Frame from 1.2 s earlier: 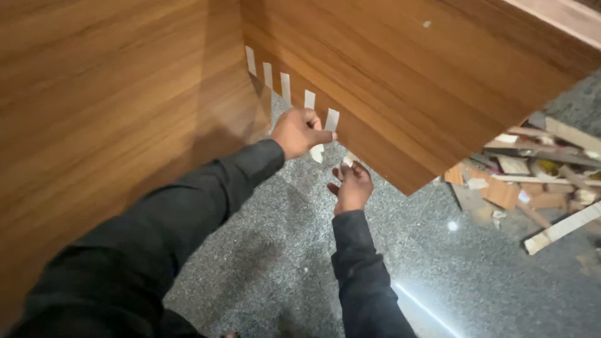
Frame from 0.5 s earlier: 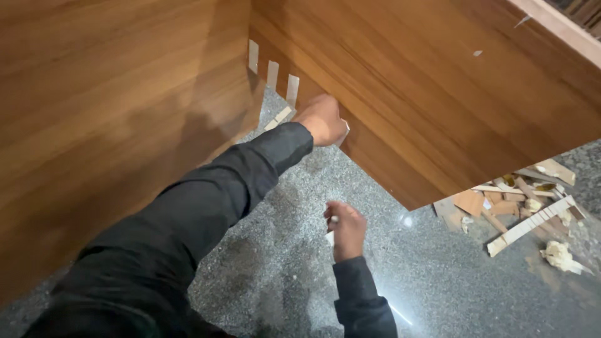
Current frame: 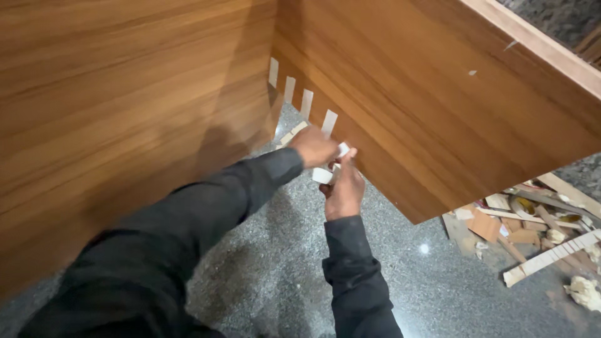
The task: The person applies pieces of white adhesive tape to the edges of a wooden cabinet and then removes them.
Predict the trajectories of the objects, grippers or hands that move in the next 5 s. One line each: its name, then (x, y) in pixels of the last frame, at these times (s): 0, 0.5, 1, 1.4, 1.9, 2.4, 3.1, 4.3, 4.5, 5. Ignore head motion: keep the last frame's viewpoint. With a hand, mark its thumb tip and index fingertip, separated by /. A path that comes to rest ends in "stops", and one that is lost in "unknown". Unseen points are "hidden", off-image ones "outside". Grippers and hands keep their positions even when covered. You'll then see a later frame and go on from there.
wad of white tape pieces: (324, 175) (320, 208) (322, 181) (308, 158) (306, 209) (297, 138) (292, 187) (274, 93) (263, 128) (297, 192)
white tape strip: (329, 123) (329, 131) (327, 133) (319, 143) hidden hidden hidden hidden hidden hidden
white tape strip: (306, 104) (306, 104) (306, 104) (306, 104) (307, 108) (302, 138) (297, 169) hidden hidden hidden
left hand: (340, 157)/(330, 159) (340, 122)/(323, 128) (343, 115)/(330, 129) (306, 133)/(299, 137) (308, 99)/(298, 110) (315, 105)/(306, 107) (292, 80)/(281, 80) (270, 83)/(263, 78) (271, 72)/(267, 76) (270, 65)/(266, 65)
right hand: (354, 150)/(333, 155) (326, 190)/(318, 192) (336, 171)/(323, 168) (322, 140)/(313, 144) (311, 203)/(310, 200) (318, 123)/(298, 130) (299, 177)/(300, 170) (286, 81)/(274, 85) (276, 112)/(272, 121) (308, 183)/(302, 184)

